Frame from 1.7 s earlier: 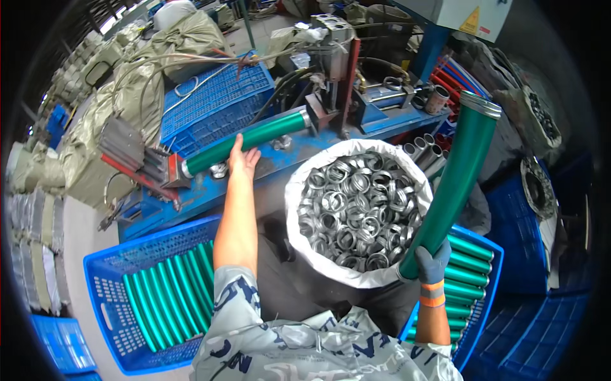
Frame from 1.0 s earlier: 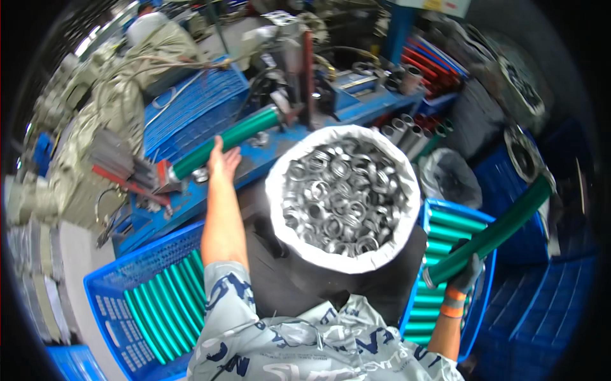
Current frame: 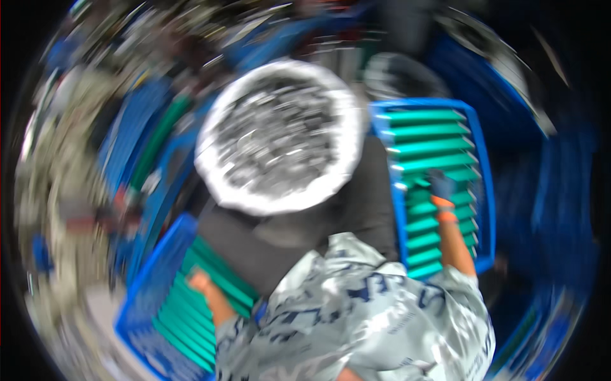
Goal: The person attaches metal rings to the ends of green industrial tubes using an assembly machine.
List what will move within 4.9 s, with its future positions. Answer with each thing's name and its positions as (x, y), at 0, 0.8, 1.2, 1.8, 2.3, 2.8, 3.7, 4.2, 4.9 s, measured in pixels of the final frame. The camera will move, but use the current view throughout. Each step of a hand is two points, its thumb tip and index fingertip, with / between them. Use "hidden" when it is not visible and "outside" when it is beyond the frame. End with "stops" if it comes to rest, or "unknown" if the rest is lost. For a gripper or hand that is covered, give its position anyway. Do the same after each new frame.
green metal tube: (436, 177) hidden hidden (438, 195) stops
green metal tube: hidden (233, 259) (201, 261) (214, 225) (219, 247) (224, 243) (206, 246) (205, 237) (207, 235)
silver threaded ring: hidden hidden hidden (281, 160) (274, 177) (276, 179) (136, 291) (159, 296) (165, 291)
left hand: (192, 262)/(190, 266) (240, 256)/(240, 270) (222, 260)/(218, 266) (218, 248)/(195, 228) (215, 266)/(202, 241) (226, 262)/(212, 235) (184, 260)/(183, 243) (190, 254)/(193, 239) (191, 249)/(200, 237)
right hand: (424, 177)/(425, 173) (301, 165)/(294, 155) (324, 151)/(322, 145) (299, 152)/(285, 158) (281, 188)/(265, 149) (268, 196)/(260, 151) (297, 123)/(291, 117) (251, 185)/(239, 144) (247, 197)/(241, 150)

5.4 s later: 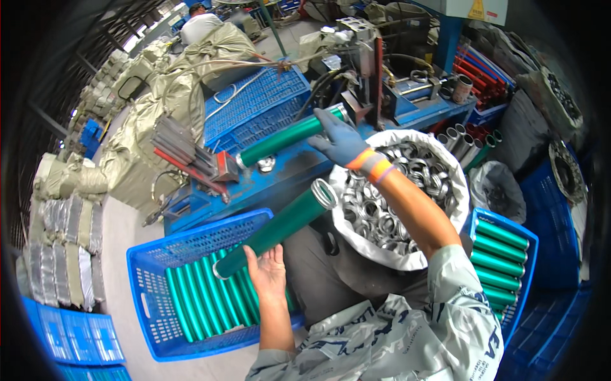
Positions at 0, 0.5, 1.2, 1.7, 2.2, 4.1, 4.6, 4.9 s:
green metal tube: (290, 135) (278, 130) (496, 180) (483, 186) (501, 325) hidden (480, 317) (480, 317)
green metal tube: (272, 232) (271, 237) (289, 137) (289, 137) (279, 128) (291, 134) stops
green metal tube: hidden hidden hidden hidden hidden (260, 255) (321, 256) (324, 262)
silver threaded ring: (219, 271) (209, 269) (234, 164) (234, 165) hidden hidden (240, 161) (240, 161)
silver threaded ring: (324, 194) (323, 200) (344, 112) (344, 114) hidden hidden (344, 116) (344, 116)
left hand: (243, 248)/(258, 237) (258, 248)/(265, 239) (282, 133)/(286, 138) (282, 134)/(286, 142) (275, 129)/(275, 134) (276, 262)/(260, 263) (316, 269)/(320, 237) (320, 274)/(328, 242)
right hand: (314, 142)/(321, 112) (309, 131)/(302, 111) (476, 235)/(474, 214) (474, 235)/(476, 218) (497, 317)/(491, 319) (441, 210)/(442, 204) (421, 209)/(390, 201) (387, 245)/(393, 203)

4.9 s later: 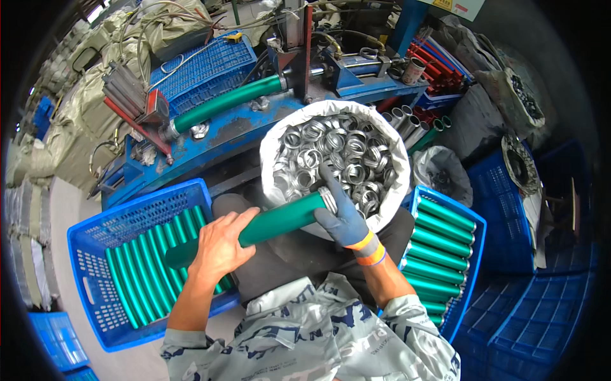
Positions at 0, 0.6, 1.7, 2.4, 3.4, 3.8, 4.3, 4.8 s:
green metal tube: (250, 230) (244, 232) (186, 213) (212, 205) (212, 196) (209, 199) (211, 198) (194, 184)
silver threaded ring: (327, 200) (318, 196) (175, 144) (128, 235) (130, 225) (134, 230) (136, 235) (141, 232)
silver threaded ring: hidden hidden hidden (309, 187) (304, 179) (298, 178) (296, 174) (253, 149)
left hand: (247, 244)/(254, 208) (255, 241)/(257, 209) (222, 224)/(203, 204) (182, 213)/(196, 195) (198, 207)/(203, 191) (194, 211)/(201, 194) (196, 211)/(202, 195) (172, 206)/(186, 190)
right hand: (318, 212)/(326, 168) (311, 195)/(313, 166) (330, 166)/(335, 162) (307, 203)/(307, 169) (290, 182)/(298, 145) (280, 184)/(295, 142) (279, 176)/(291, 139) (260, 105)/(269, 85)

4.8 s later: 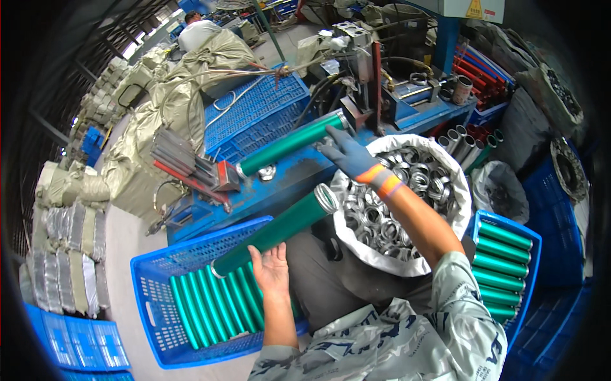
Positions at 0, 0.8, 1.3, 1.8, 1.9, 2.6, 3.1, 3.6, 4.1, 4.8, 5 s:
green metal tube: (291, 142) (458, 92) (483, 161) (487, 195) (511, 219) (477, 322) (475, 332) (475, 336) hidden hidden hidden
green metal tube: (272, 233) (290, 147) stops
green metal tube: hidden hidden hidden hidden hidden hidden hidden hidden hidden (258, 263) (282, 251)
silver threaded ring: (241, 170) hidden (510, 66) (514, 105) (556, 142) (511, 325) hidden hidden hidden hidden hidden
silver threaded ring: (342, 119) (414, 180) (428, 251) (437, 276) (447, 282) (442, 318) hidden hidden hidden hidden hidden
silver threaded ring: (216, 271) (227, 179) (232, 175) (239, 172) stops
silver threaded ring: (327, 198) (354, 119) (341, 120) stops
left hand: (247, 247)/(260, 231) (285, 147)/(286, 148) (280, 141)/(284, 147) (287, 199)/(285, 197) (286, 205)/(285, 202) (279, 191)/(277, 187) (290, 192)/(286, 187) (294, 195)/(289, 191) (264, 284)/(255, 289) (275, 264)/(257, 265) (291, 256)/(272, 244)
right hand: (326, 149)/(330, 127) (424, 148)/(432, 123) (448, 225)/(450, 201) (463, 240)/(470, 219) (482, 251)/(485, 228) (486, 318)/(469, 326) (480, 315)/(465, 321) (477, 298)/(493, 294) (493, 276)/(498, 265) (392, 224)/(390, 215) (397, 222)/(397, 217)

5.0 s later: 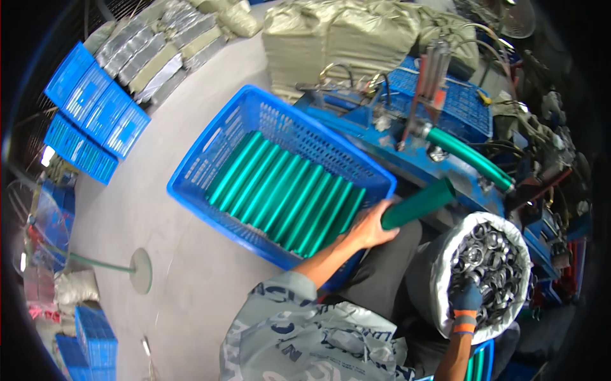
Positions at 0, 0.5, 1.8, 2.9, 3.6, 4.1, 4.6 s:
green metal tube: (393, 217) (417, 255) (422, 270) (438, 259) (433, 260) (422, 242) (392, 217)
silver threaded ring: hidden hidden (475, 289) (378, 195) (365, 208) (378, 219) (323, 198)
silver threaded ring: hidden hidden hidden (468, 295) (473, 291) (477, 276) (456, 233)
left hand: (395, 229)/(391, 204) (406, 264)/(419, 242) (403, 274)/(422, 253) (411, 235)/(419, 233) (403, 236)/(411, 234) (398, 219)/(410, 226) (367, 210)/(379, 211)
right hand: (461, 285)/(465, 282) (466, 297)/(461, 298) (475, 284)/(487, 264) (478, 293)/(488, 272) (463, 285)/(489, 266) (461, 290)/(489, 269) (482, 181)/(496, 166)

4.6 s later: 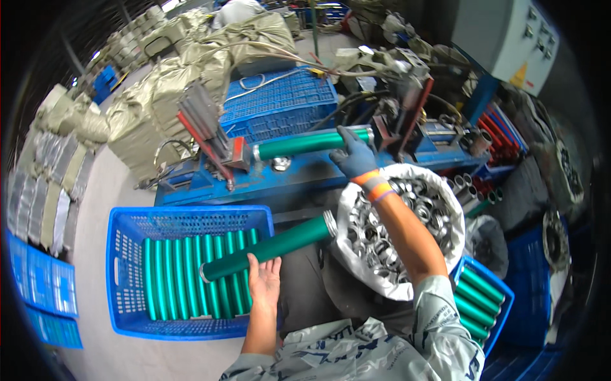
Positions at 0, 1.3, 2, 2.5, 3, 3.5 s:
green metal tube: (313, 142) (504, 244) outside outside hidden hidden
green metal tube: (269, 249) (306, 143) (301, 128) (313, 140) stops
silver threaded ring: (257, 152) (547, 185) outside outside hidden hidden
silver threaded ring: (369, 135) (442, 303) outside hidden hidden hidden
silver threaded ring: (204, 273) (244, 156) hidden hidden (255, 153) (255, 153)
silver threaded ring: (330, 224) (365, 138) hidden hidden (370, 136) (370, 136)
left hand: (248, 256)/(261, 247) (301, 137)/(300, 145) (301, 128)/(302, 136) (294, 164)/(297, 163) (231, 275)/(228, 276) (274, 278)/(258, 286)
right hand: (336, 155)/(341, 131) (460, 285)/(475, 266) outside (424, 360)/(418, 366) (397, 269)/(406, 251) (408, 283)/(408, 280)

